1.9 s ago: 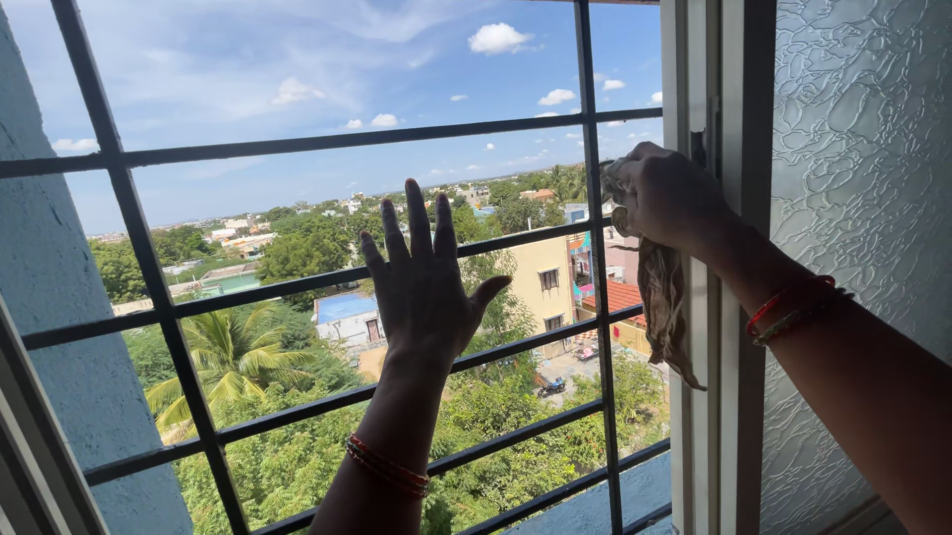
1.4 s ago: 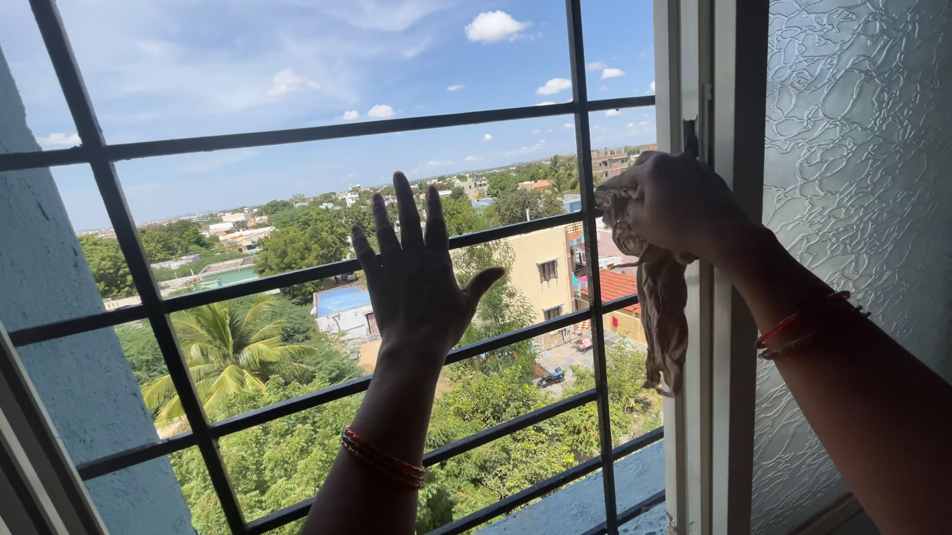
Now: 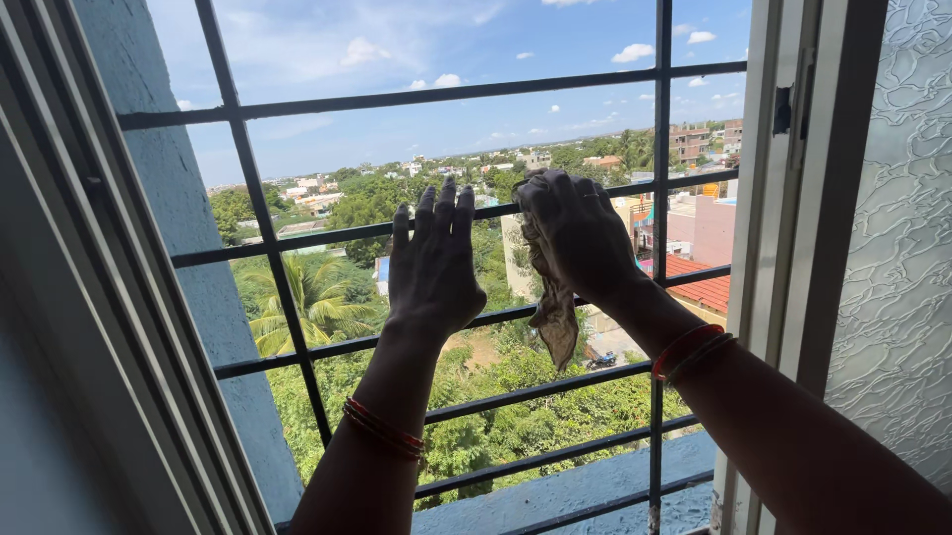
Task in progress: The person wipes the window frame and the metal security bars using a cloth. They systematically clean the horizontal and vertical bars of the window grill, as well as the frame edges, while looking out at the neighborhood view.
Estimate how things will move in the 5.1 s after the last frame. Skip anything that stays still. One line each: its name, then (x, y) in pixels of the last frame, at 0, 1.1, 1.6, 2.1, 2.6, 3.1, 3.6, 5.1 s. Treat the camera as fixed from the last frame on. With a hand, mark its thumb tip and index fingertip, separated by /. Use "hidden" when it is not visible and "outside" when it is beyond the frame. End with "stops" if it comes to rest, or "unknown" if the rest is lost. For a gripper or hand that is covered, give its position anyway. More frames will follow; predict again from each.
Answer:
beige cleaning cloth: (550, 282) (374, 315) (292, 316) (235, 307) (132, 307) (229, 258) (289, 390) (352, 351)
left hand: (456, 278)/(461, 188) (271, 363)/(202, 260) (220, 405)/(138, 311) (115, 388)/(89, 319) (99, 404)/(89, 342) (97, 414)/(20, 325) (105, 382)/(17, 311) (110, 376)/(31, 304)
right hand: (544, 224)/(530, 188) (383, 251)/(370, 232) (279, 259)/(292, 238) (202, 235)/(212, 226) (122, 287)/(128, 288) (91, 304)/(108, 288) (197, 443)/(169, 425) (307, 397)/(299, 376)

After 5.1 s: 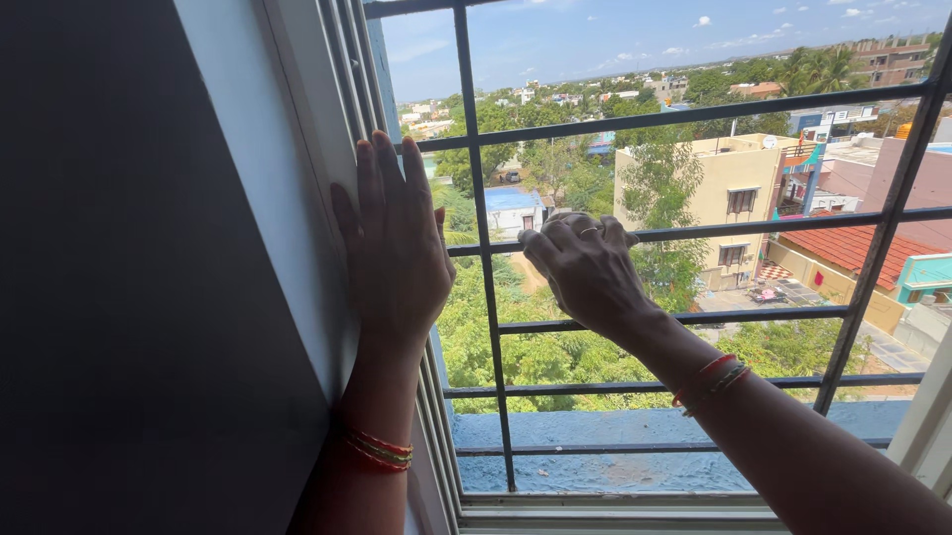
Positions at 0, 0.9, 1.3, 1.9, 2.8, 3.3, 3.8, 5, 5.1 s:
beige cleaning cloth: (573, 223) (728, 215) (642, 237) (742, 196) (828, 185) (702, 215) (812, 213) (857, 264) (895, 248)
left hand: (436, 206)/(406, 143) (564, 261)/(563, 214) (576, 256)/(578, 215) (582, 254)/(571, 210) (577, 259)/(570, 218) (583, 257)/(576, 217) (593, 253)/(577, 216) (774, 265)/(738, 203) (774, 265)/(739, 201)
right hand: (532, 257)/(527, 238) (728, 207)/(726, 190) (628, 247)/(632, 213) (735, 213)/(727, 192) (834, 199)/(822, 165) (631, 240)/(635, 214) (796, 221)/(796, 202) (862, 277)/(858, 258) (904, 265)/(911, 236)

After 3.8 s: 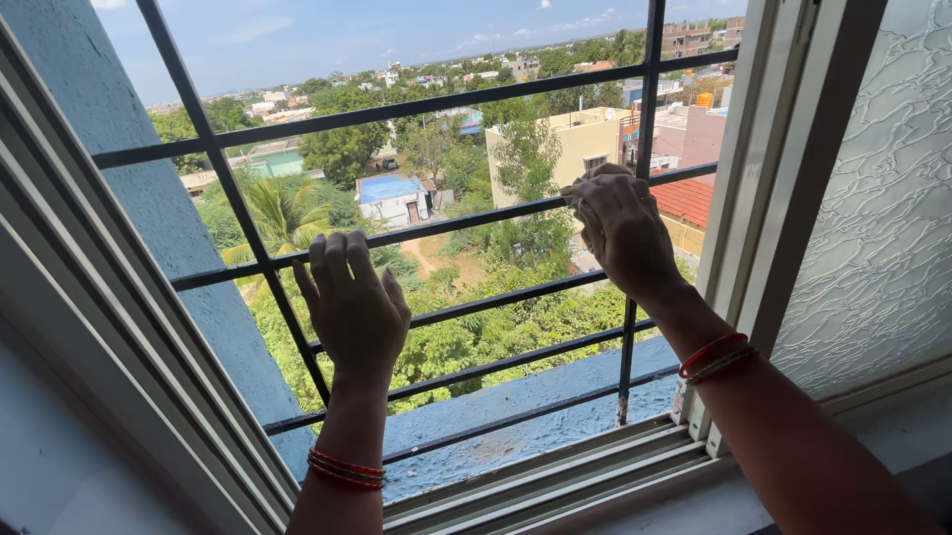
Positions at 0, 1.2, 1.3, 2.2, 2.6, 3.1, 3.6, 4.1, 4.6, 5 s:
beige cleaning cloth: (589, 201) (642, 241) (669, 222) (628, 214) (627, 329) (634, 256) (583, 268) (424, 325) (569, 291) (440, 335)
left hand: (389, 269)/(355, 232) (576, 252)/(531, 194) (575, 252)/(531, 192) (571, 259)/(528, 187) (559, 263)/(521, 179) (534, 321)/(495, 265) (513, 336)/(478, 284) (415, 354)/(392, 317) (391, 380)/(365, 330) (347, 470)/(292, 411)
right hand: (578, 210)/(574, 191) (647, 253)/(643, 235) (677, 237)/(680, 209) (625, 234)/(630, 194) (633, 352)/(615, 322) (634, 274)/(629, 237) (585, 279)/(582, 249) (418, 354)/(421, 316) (551, 289)/(557, 283) (431, 342)/(433, 324)

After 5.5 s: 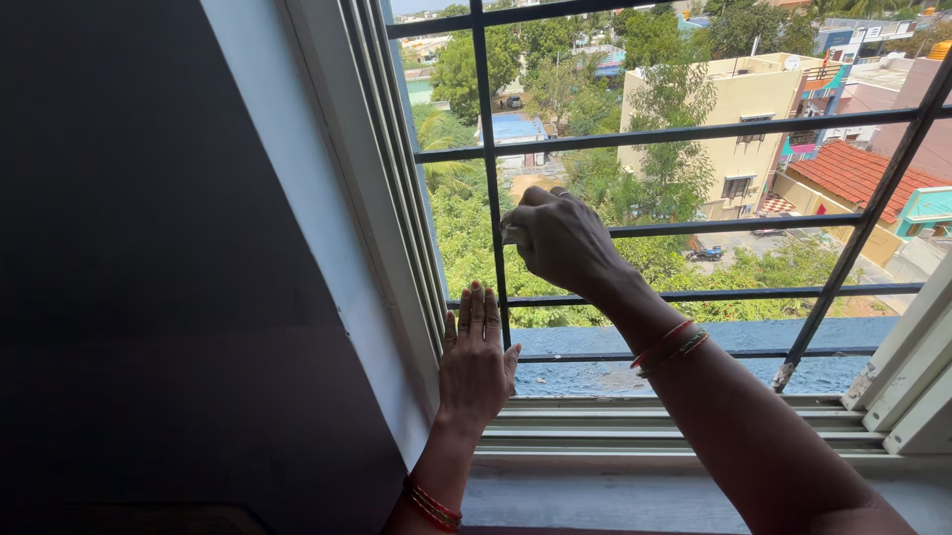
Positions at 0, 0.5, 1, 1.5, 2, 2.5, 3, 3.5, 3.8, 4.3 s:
beige cleaning cloth: (516, 230) (508, 316) (538, 308) (520, 362) (590, 297) (766, 286) (677, 295) (771, 296) (748, 299) (874, 251)
left hand: (518, 347)/(484, 291) (519, 358)/(455, 284) (495, 349)/(454, 271) (513, 353)/(464, 269) (542, 359)/(539, 286) (571, 339)/(580, 277) (609, 347)/(622, 280) (640, 351)/(634, 279) (680, 348)/(694, 282) (672, 335)/(699, 274)
right hand: (514, 227)/(507, 225) (502, 315)/(503, 306) (506, 343)/(500, 328) (525, 361)/(528, 366) (540, 316)/(542, 286) (741, 286)/(765, 274) (646, 298)/(664, 275) (757, 288)/(766, 265) (702, 307)/(704, 277) (871, 246)/(887, 213)

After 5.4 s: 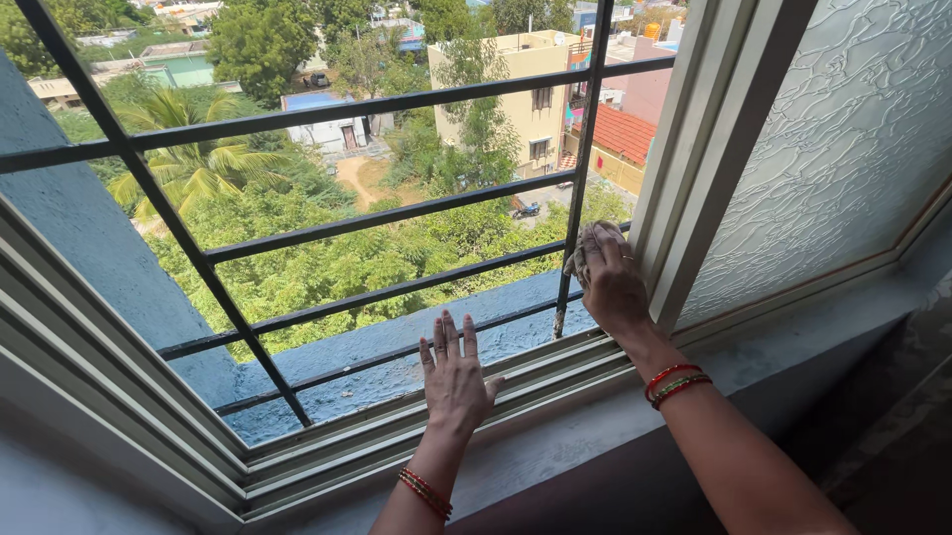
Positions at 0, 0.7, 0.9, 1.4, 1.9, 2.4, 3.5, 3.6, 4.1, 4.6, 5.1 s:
beige cleaning cloth: (589, 250) (580, 264) (556, 275) (525, 325) (414, 353) (469, 332) (484, 338) (463, 345) (310, 419) (189, 433) (213, 476)
left hand: (501, 380)/(465, 312) (488, 375)/(462, 318) (490, 376)/(465, 318) (486, 382)/(461, 324) (369, 416)/(346, 357) (350, 416)/(332, 360) (338, 460)/(312, 402) (333, 482)/(299, 429) (317, 519)/(268, 480) (306, 525)/(233, 487) outside/(205, 524)
right hand: (594, 271)/(588, 228) (573, 288)/(581, 251) (551, 297)/(553, 265) (542, 334)/(535, 304) (381, 387)/(386, 349) (462, 332)/(464, 313) (469, 342)/(470, 320) (448, 349)/(454, 326) (306, 444)/(277, 406) (226, 428)/(192, 400) (236, 463)/(228, 449)

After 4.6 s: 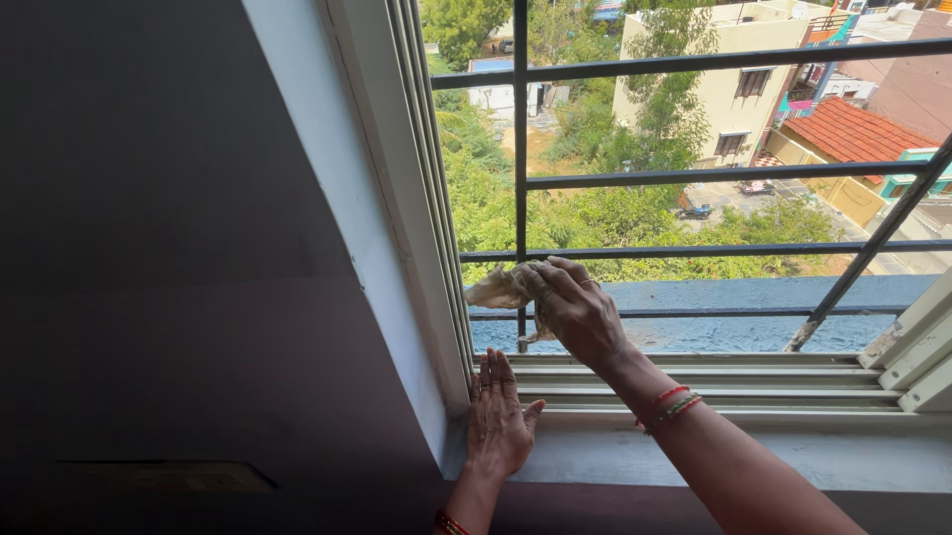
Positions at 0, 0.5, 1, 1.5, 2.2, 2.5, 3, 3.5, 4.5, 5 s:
beige cleaning cloth: (515, 291) (485, 338) (603, 365) (557, 355) (711, 365) (656, 358) (688, 368) (782, 357) (828, 369) (787, 354)
left hand: (543, 398)/(499, 350) (526, 413)/(483, 365) (539, 427)/(484, 368) (551, 442)/(492, 364) (593, 407)/(546, 344) (612, 423)/(569, 349) (615, 414)/(573, 347) (671, 405)/(614, 339) (744, 420)/(690, 344) (742, 421)/(691, 344)
right hand: (536, 298)/(525, 268) (503, 333)/(497, 323) (586, 368)/(590, 365) (518, 387)/(523, 351) (737, 340)/(722, 320) (623, 369)/(645, 347) (669, 374)/(667, 355) (747, 362)/(761, 340) (802, 357)/(806, 350) (744, 368)/(736, 348)

